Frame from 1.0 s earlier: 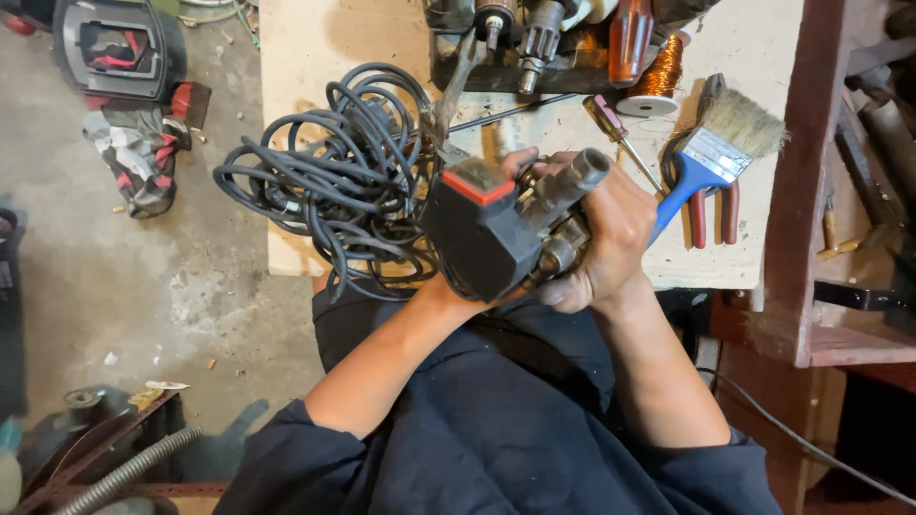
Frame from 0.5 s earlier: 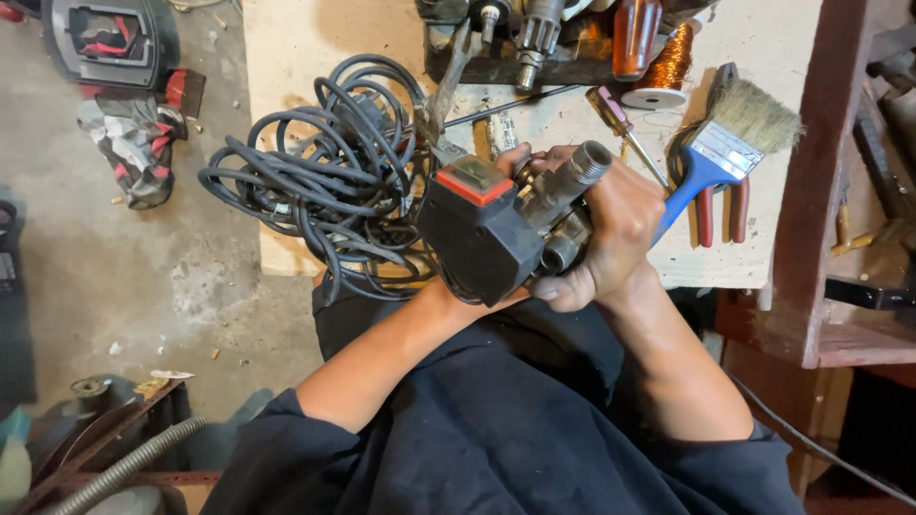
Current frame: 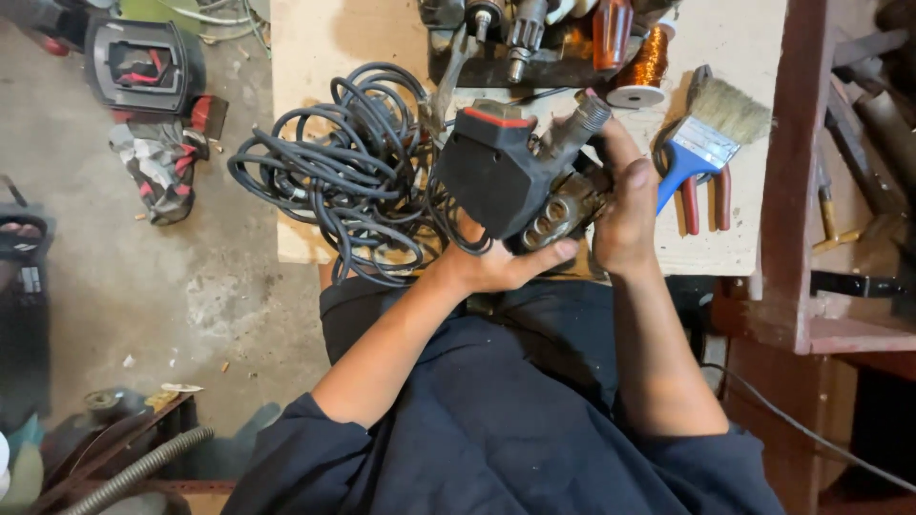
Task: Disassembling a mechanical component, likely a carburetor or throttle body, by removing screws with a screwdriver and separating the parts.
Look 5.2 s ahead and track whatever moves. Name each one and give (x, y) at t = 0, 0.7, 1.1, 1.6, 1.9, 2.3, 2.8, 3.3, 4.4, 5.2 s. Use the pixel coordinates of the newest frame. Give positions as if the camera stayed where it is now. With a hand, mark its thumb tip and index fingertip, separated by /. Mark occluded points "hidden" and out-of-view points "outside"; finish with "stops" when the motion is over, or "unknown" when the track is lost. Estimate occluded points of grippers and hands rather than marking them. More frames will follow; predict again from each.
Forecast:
metal pump assembly with black and red switch box: (527, 183) (520, 206) (532, 216) (527, 216) (525, 209) (525, 211) (527, 202) (524, 171) (520, 152) (520, 165)
left hand: (580, 239)/(553, 178) (516, 202)/(480, 154) (477, 237)/(533, 189) (456, 238)/(523, 185) (454, 226)/(512, 172) (467, 219)/(510, 170) (464, 203)/(495, 156) (527, 198)/(514, 150) (521, 179)/(516, 188) (518, 207)/(527, 149)
right hand: (648, 161)/(568, 113) (631, 214)/(587, 170) (626, 273)/(598, 177) (547, 256)/(589, 177) (571, 275)/(583, 176) (565, 263)/(585, 183) (566, 267)/(585, 178) (636, 174)/(583, 151) (608, 153)/(582, 136) (600, 205)/(608, 139)

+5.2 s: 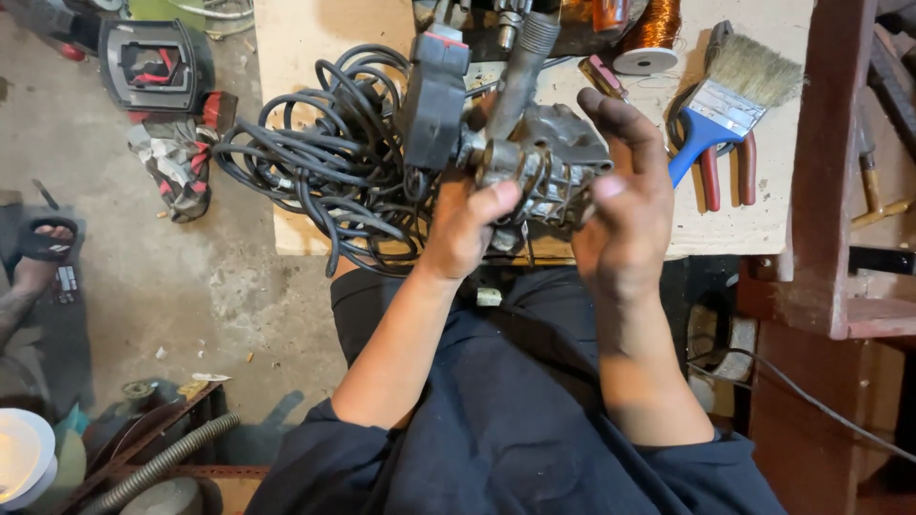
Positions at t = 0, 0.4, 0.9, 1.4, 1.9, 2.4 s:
metal pump assembly with black and red switch box: (508, 143) (528, 190) (512, 198) (514, 211) (517, 199) (483, 145)
left hand: (509, 189)/(518, 125) (553, 254)/(524, 112) (554, 273)/(509, 103) (580, 264)/(553, 143) (572, 260)/(545, 137) (399, 142)/(514, 115)
right hand: (595, 184)/(606, 110) (675, 202)/(593, 121) (618, 211)/(567, 120) (632, 246)/(563, 140) (652, 211)/(565, 133) (581, 211)/(605, 128)

